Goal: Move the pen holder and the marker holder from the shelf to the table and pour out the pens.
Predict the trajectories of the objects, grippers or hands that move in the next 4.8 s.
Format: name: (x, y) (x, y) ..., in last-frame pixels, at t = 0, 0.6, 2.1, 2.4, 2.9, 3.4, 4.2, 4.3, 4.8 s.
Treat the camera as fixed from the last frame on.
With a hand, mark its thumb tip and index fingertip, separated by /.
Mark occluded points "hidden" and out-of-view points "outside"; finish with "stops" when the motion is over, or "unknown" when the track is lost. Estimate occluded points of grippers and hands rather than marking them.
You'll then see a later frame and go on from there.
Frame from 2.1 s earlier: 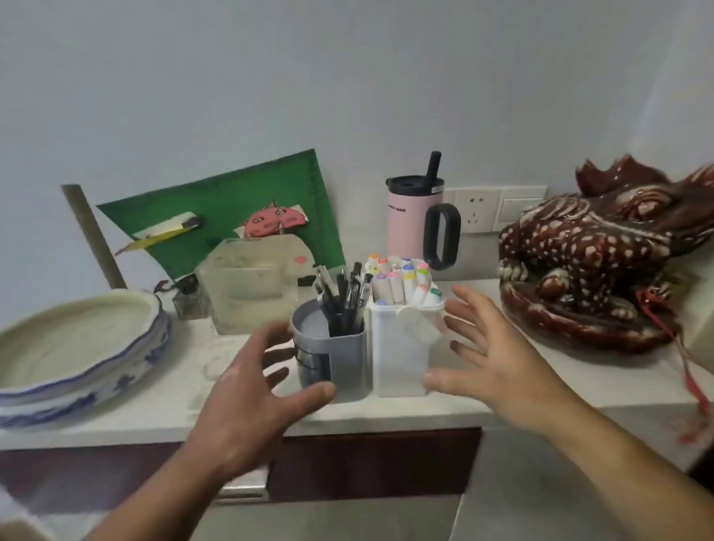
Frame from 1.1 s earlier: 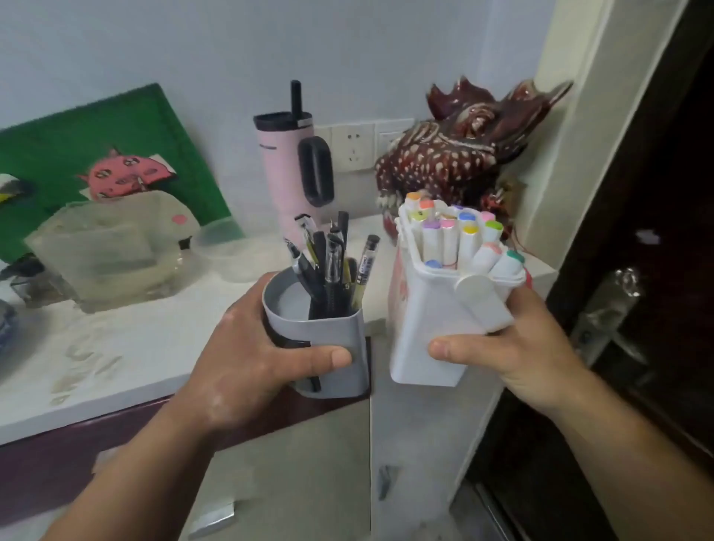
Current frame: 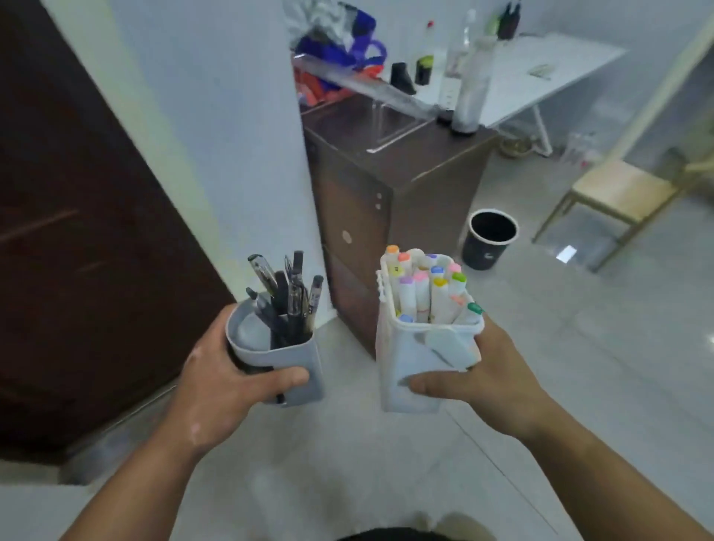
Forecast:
gray pen holder: (279, 355) (562, 215) (586, 39) (564, 36) (538, 34) (519, 51) (531, 65) (527, 64) (515, 57)
white marker holder: (424, 348) (661, 234) (633, 36) (596, 35) (550, 30) (513, 50) stops
bunch of black pens: (287, 299) (605, 172) (602, 5) (577, 4) (543, 8) (527, 28) (548, 45) (546, 51) (535, 60)
bunch of white markers: (430, 288) (698, 184) (638, 9) (598, 12) (547, 16) (511, 39) stops
left hand: (306, 384)/(278, 308) (583, 231)/(559, 195) (600, 37)/(577, 32) (577, 33)/(552, 29) (548, 32)/(527, 32) (527, 50)/(509, 46) (539, 65)/(524, 58) (535, 71)/(522, 59) (513, 58)/(517, 50)
right hand: (406, 380)/(417, 294) (660, 242)/(664, 212) (629, 40)/(629, 23) (596, 42)/(591, 27) (553, 36)/(540, 23) (516, 57)/(505, 40) (532, 68)/(527, 49) (541, 73)/(530, 52) (521, 79)/(513, 65)

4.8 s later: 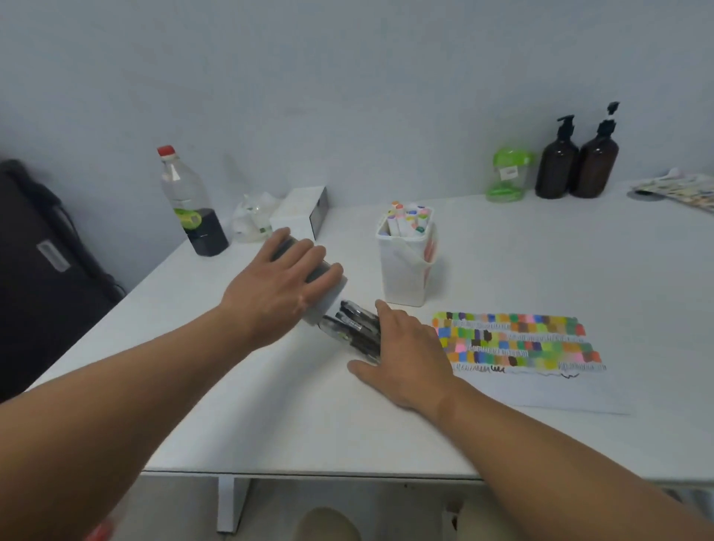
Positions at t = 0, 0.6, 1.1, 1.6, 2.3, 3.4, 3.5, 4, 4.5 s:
gray pen holder: (312, 286) (265, 276) (276, 272) stops
white marker holder: (406, 261) (406, 261) (406, 261) (409, 259) (328, 265) (277, 336) (260, 329) (272, 319) (196, 326)
bunch of black pens: (355, 329) (342, 341) (377, 271) stops
bunch of white markers: (407, 220) (407, 220) (407, 220) (408, 223) (360, 226) (350, 344) (353, 336) (352, 322) (358, 314)
paper with colored swatches: (524, 357) (524, 357) (523, 346) (526, 321) (538, 328) stops
left hand: (301, 288)/(332, 265) (287, 271)/(253, 258) (296, 288)/(249, 292) (421, 288)/(419, 247) (339, 294)/(330, 223) (250, 368)/(292, 283) (235, 366)/(265, 278) (253, 355)/(277, 270) (193, 369)/(186, 285)
right hand: (348, 358)/(379, 297) (331, 356)/(342, 310) (434, 369)/(441, 345) (457, 312)/(466, 313) (400, 324)/(413, 265) (337, 379)/(353, 336) (349, 366)/(365, 323) (325, 347)/(338, 311) (319, 341)/(334, 290)

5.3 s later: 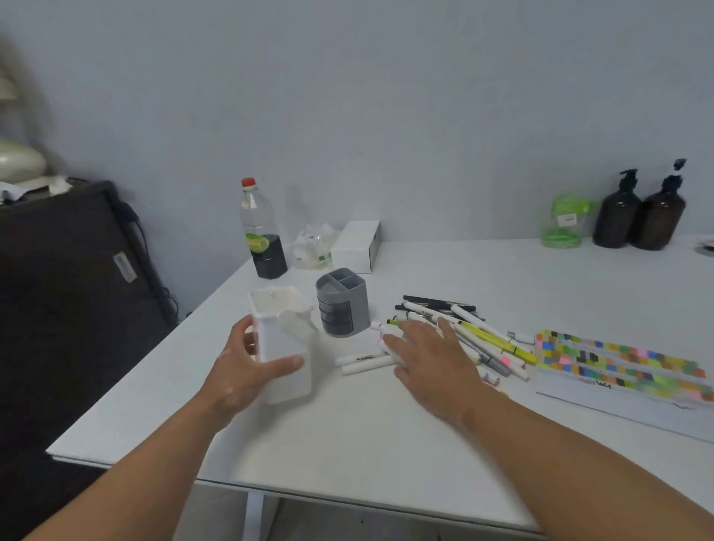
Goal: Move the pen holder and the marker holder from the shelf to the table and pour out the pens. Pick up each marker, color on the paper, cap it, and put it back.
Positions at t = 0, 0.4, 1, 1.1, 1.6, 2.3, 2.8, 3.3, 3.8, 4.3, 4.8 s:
white marker holder: (282, 344) (287, 324) stops
bunch of white markers: (446, 341) (438, 344) (430, 329) stops
paper with colored swatches: (625, 377) (625, 377) (625, 377) (625, 377) (668, 412) (610, 394) (647, 398) stops
white marker with salmon tip: hidden hidden (444, 399) (444, 399) (444, 399) (450, 348) (495, 364) (532, 345) (535, 312) (542, 306) (600, 319)
left hand: (302, 362)/(265, 316) (311, 344)/(269, 310) (336, 393)/(307, 370) (405, 430)/(402, 400) (474, 383)/(476, 372) (455, 350)/(456, 347) (498, 363)/(500, 360) (529, 340)/(529, 345) (518, 315)/(517, 306) (515, 306)/(513, 298) (564, 337)/(565, 344)
right hand: (401, 364)/(386, 340) (430, 396)/(422, 375) (462, 421)/(463, 367) (487, 431)/(491, 368) (631, 483)/(617, 433) (569, 441)/(563, 417) (622, 444)/(606, 423) (621, 441)/(599, 419) (585, 372)/(576, 368) (564, 324)/(561, 323) (562, 322)/(565, 330)

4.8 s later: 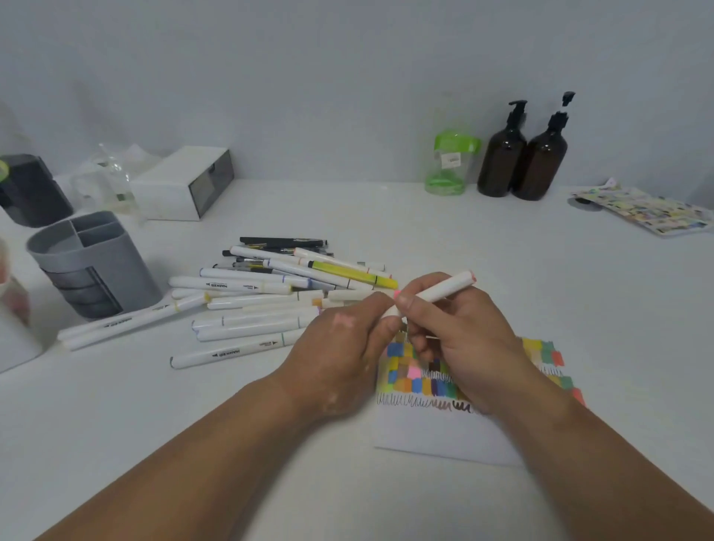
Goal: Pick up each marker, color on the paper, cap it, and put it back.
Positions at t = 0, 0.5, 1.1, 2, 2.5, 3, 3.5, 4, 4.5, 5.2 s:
paper with colored swatches: (469, 402) (480, 393) (445, 383) stops
white marker with salmon tip: (430, 296) (549, 275) (610, 358) (432, 399) (434, 400) (438, 393) (483, 366) (446, 274) (431, 272) (398, 289)
left hand: (398, 315)/(400, 323) (446, 442)/(435, 351) (402, 437)/(395, 361) (402, 456)/(399, 357) (402, 456)/(400, 355) (402, 457)/(399, 355) (401, 454)/(398, 352) (311, 315)/(318, 290) (347, 316)/(354, 305) (356, 323)/(353, 310)
right hand: (396, 295)/(399, 305) (516, 268)/(494, 268) (489, 366)/(495, 367) (389, 413)/(384, 413) (394, 419)/(388, 412) (400, 413)/(393, 408) (433, 365)/(427, 368) (401, 284)/(402, 284) (411, 276)/(402, 280) (381, 288)/(378, 306)

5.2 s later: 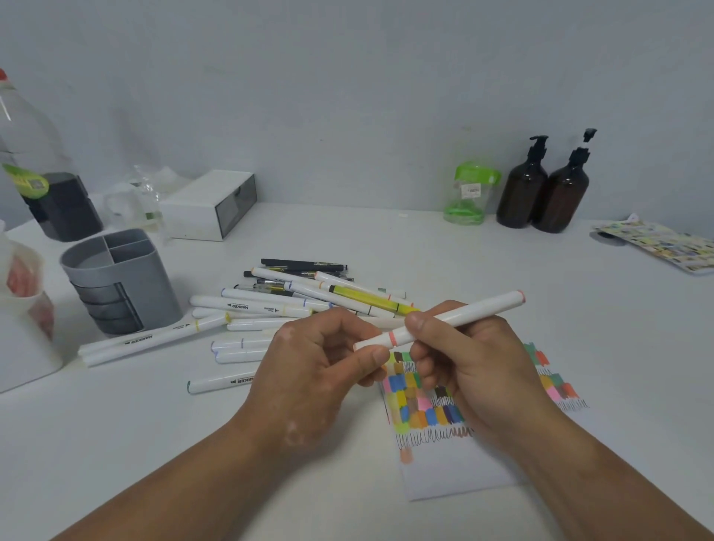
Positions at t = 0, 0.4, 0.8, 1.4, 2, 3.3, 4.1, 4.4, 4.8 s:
white marker with salmon tip: (441, 321) (439, 322) (408, 340) (532, 308) (557, 336) stops
cream highlighter with pink band: (392, 326) (392, 326) (392, 326) (392, 326) (418, 276) (464, 327) (477, 402) (473, 408) (477, 402)
left hand: (382, 353)/(380, 340) (389, 345)/(386, 329) (375, 337)/(376, 306) (380, 366)/(379, 366) (384, 375)/(383, 377) (429, 377)/(417, 349) (428, 452)/(418, 364) (430, 455)/(420, 370) (427, 459)/(420, 371)
right hand: (413, 319)/(407, 337) (412, 310)/(403, 337) (427, 351)/(417, 348) (522, 306)/(520, 295) (426, 306)/(420, 299) (429, 326)/(439, 341) (423, 416)/(424, 417) (424, 423)/(421, 425) (426, 417)/(428, 423)

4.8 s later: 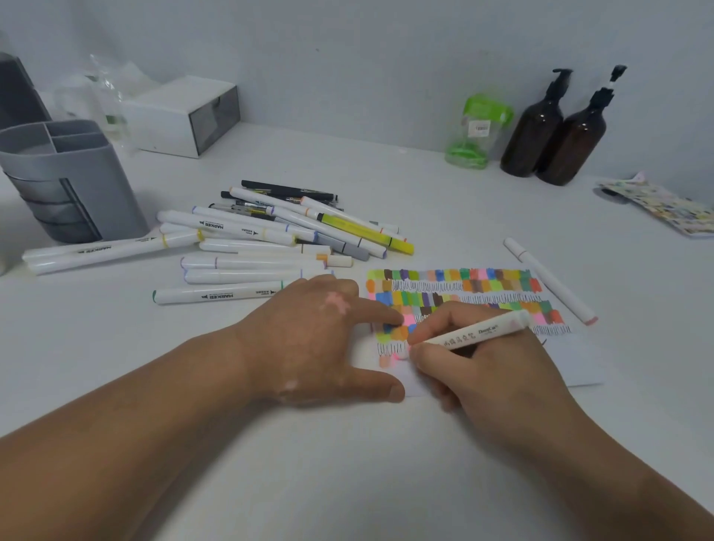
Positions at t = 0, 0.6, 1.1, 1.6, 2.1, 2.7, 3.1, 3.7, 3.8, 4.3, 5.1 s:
cream highlighter with pink band: (469, 335) (471, 331) (473, 333) (542, 297) (462, 258) (476, 250) (442, 258) (426, 257) (425, 257) (364, 276) (486, 254)
left hand: (410, 388)/(409, 305) (410, 389)/(409, 307) (409, 388)/(408, 306) (378, 391)/(388, 309) (329, 360)/(345, 289) (332, 264)/(339, 261) (346, 273)/(353, 278) (343, 266)/(356, 269) (341, 266)/(357, 266) (338, 252)/(342, 248) (231, 259)/(241, 252)
right hand: (413, 348)/(414, 353) (415, 346)/(418, 354) (420, 345)/(420, 352) (467, 294)/(473, 306) (406, 277)/(410, 292) (432, 256)/(428, 255) (414, 264)/(408, 264) (402, 261)/(384, 255) (402, 261)/(384, 254) (382, 306)/(386, 296) (493, 258)/(490, 258)

